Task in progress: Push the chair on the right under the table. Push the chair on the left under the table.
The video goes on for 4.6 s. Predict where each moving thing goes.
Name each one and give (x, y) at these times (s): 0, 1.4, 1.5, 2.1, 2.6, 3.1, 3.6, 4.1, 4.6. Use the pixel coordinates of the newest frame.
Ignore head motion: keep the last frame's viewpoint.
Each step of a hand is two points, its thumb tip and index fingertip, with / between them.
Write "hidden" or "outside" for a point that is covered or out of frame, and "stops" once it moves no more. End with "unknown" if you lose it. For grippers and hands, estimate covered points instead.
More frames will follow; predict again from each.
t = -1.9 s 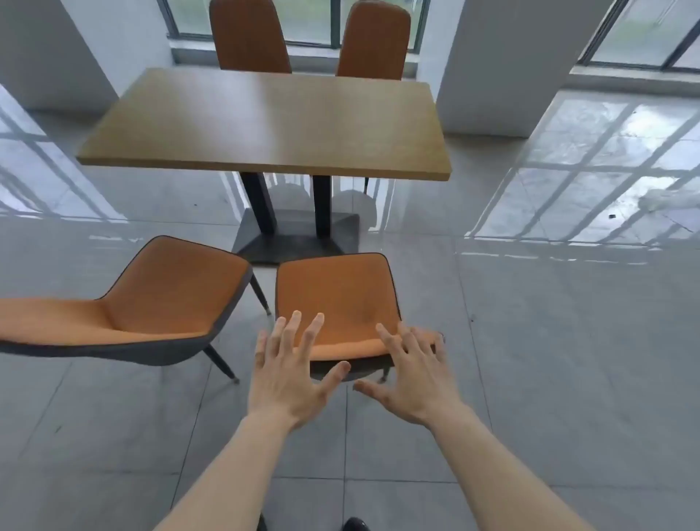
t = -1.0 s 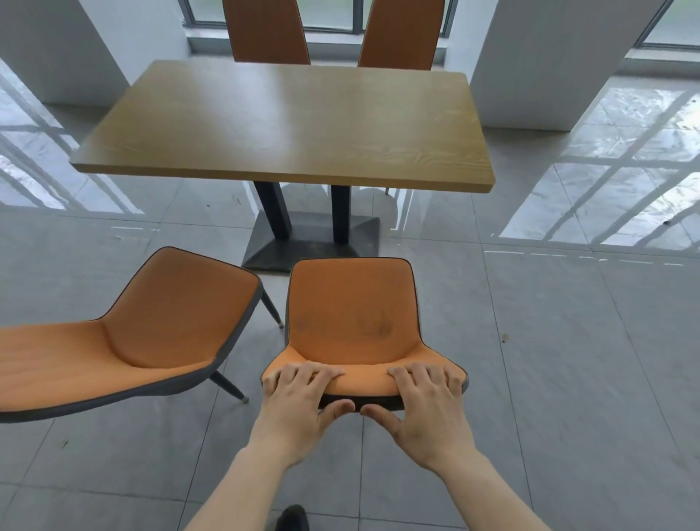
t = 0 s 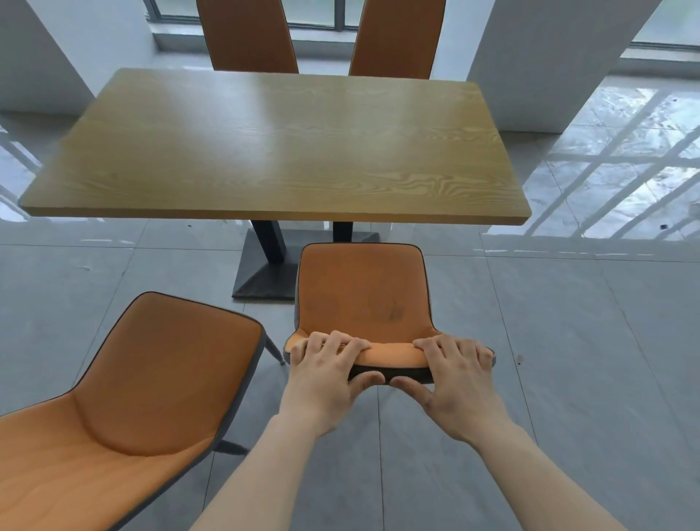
orange chair with smudged seat: (370, 317) (344, 321) stops
orange chair with gray back: (131, 411) (131, 411) (131, 411) (103, 415) (108, 390) (131, 335) (139, 300) (114, 297) (114, 297)
left hand: (378, 368)/(367, 341) outside outside outside outside outside/(1, 368) outside/(38, 318) outside/(12, 298) outside
right hand: (397, 374)/(418, 348) outside/(48, 454) outside outside outside outside/(58, 380) (5, 353)/(92, 331) outside/(71, 307) outside

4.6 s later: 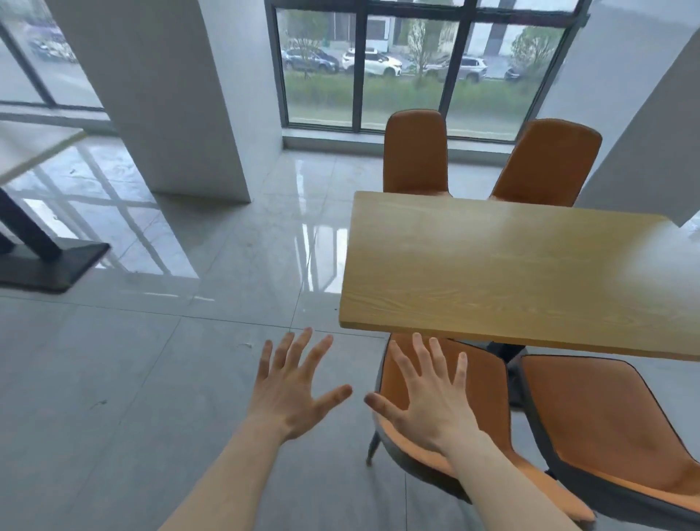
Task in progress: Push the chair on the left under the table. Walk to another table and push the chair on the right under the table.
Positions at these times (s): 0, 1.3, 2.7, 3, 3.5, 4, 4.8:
orange chair with gray back: (416, 155) (416, 155) (416, 155) (416, 155) (416, 155) (416, 155) (425, 168)
left hand: (349, 385)/(328, 329) (236, 86)/(227, 72) (392, 32)/(399, 30) (433, 37)/(445, 34) (455, 57)/(475, 60) (422, 82)/(437, 91) (424, 109)/(428, 120)
right hand: (368, 392)/(393, 337) (247, 89)/(264, 76) (400, 39)/(417, 38) (437, 41)/(456, 43) (451, 58)/(465, 66) (416, 84)/(415, 96) (414, 109)/(407, 123)

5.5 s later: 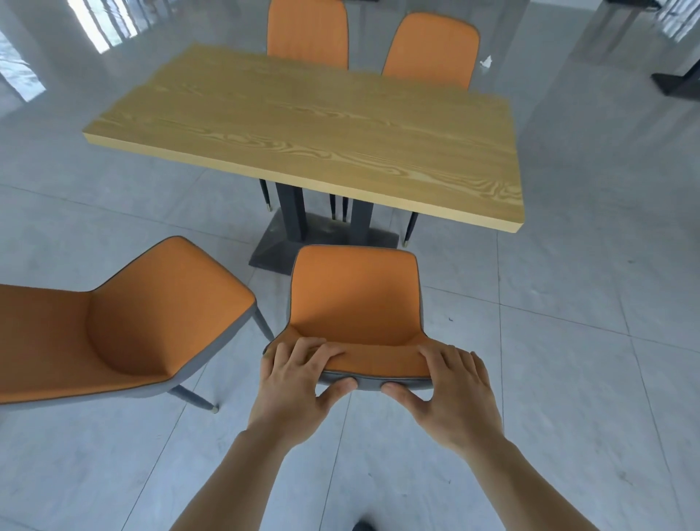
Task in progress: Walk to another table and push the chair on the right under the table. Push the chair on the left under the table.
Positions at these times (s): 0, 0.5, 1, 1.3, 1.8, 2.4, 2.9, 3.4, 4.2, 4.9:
orange chair with gray back: (357, 320) (368, 285) (365, 291) stops
orange chair with gray back: (131, 328) (131, 328) (131, 328) (131, 328) (131, 328) (131, 328) (131, 328) (131, 317) (171, 274) (198, 242)
left hand: (350, 374)/(342, 348) (370, 309)/(361, 293) (366, 315)/(349, 274) (286, 305)/(278, 257) outside outside outside outside outside (23, 204)/(49, 199)
right hand: (388, 383)/(416, 351) (403, 314)/(431, 294) (396, 319)/(425, 279) (317, 315)/(359, 265) outside/(105, 271) outside outside outside outside/(39, 274) (33, 211)/(110, 221)

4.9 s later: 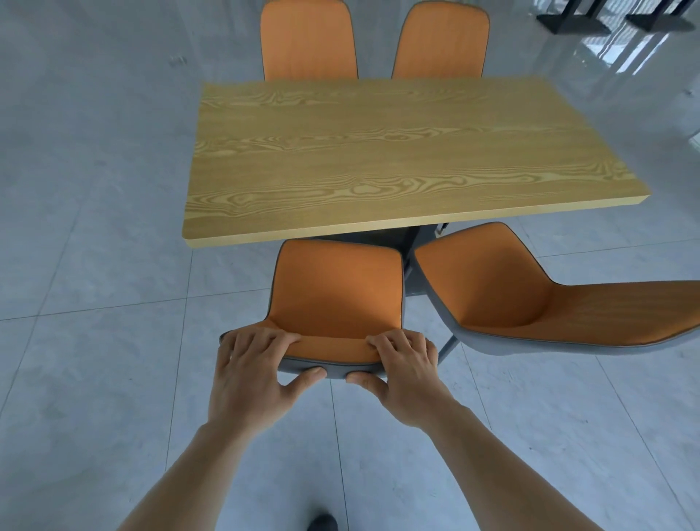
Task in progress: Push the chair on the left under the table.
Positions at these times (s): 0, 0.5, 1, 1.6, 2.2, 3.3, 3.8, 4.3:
orange chair with gray back: (334, 312) (328, 306) (337, 325) (337, 318) (336, 324) stops
left hand: (319, 368)/(298, 345) (299, 347)/(279, 328) (355, 392)/(318, 377) (357, 369)/(330, 349) (349, 385)/(322, 363) (360, 388)/(331, 366) (357, 393)/(327, 363) (401, 380)/(360, 308)
right hand: (349, 373)/(369, 340) (328, 354)/(347, 330) (389, 388)/(388, 356) (388, 365)/(392, 336) (380, 383)/(383, 351) (391, 385)/(392, 353) (388, 392)/(393, 349) (435, 394)/(450, 319)

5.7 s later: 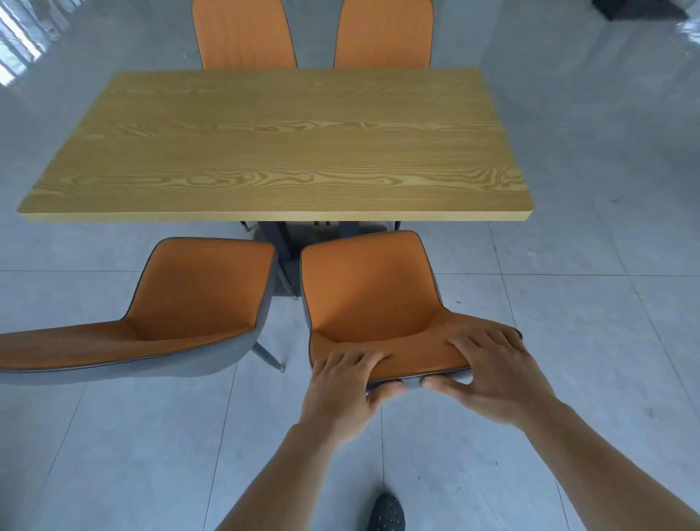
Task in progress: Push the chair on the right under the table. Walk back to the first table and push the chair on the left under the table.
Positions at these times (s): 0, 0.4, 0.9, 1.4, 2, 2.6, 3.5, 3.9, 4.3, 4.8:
orange chair with gray back: (383, 317) (362, 330) (353, 334) (352, 334) (361, 339) stops
left hand: (402, 380)/(386, 350) (356, 406)/(352, 368) (334, 410)/(335, 370) (334, 412)/(332, 365) (325, 446)/(302, 333) (623, 406)/(548, 261) outside outside outside outside
right hand: (429, 378)/(446, 341) (384, 411)/(416, 368) (364, 412)/(401, 383) (362, 415)/(400, 372) (351, 469)/(409, 354) (670, 449)/outside outside outside outside outside

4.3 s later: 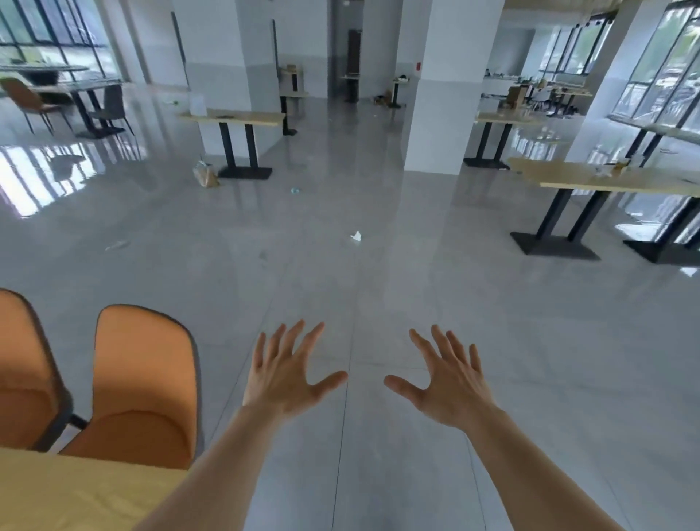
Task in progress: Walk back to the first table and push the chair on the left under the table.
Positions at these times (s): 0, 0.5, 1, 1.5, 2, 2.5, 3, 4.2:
orange chair with gray back: (140, 400) (140, 400) (140, 400) (140, 400) (140, 400) (140, 400) (131, 389) (125, 380)
left hand: (343, 370)/(318, 317) (284, 243)/(262, 225) (189, 205)/(159, 197) (73, 216)/(19, 223) (52, 275)/(5, 306) (139, 283)/(131, 315) (154, 307)/(151, 342) (140, 297)/(148, 327)
right hand: (388, 374)/(415, 324) (305, 237)/(317, 216) (207, 194)/(208, 182) (81, 198)/(50, 197) (39, 262)/outside (126, 284)/(86, 309) (147, 302)/(119, 331) (130, 296)/(110, 322)

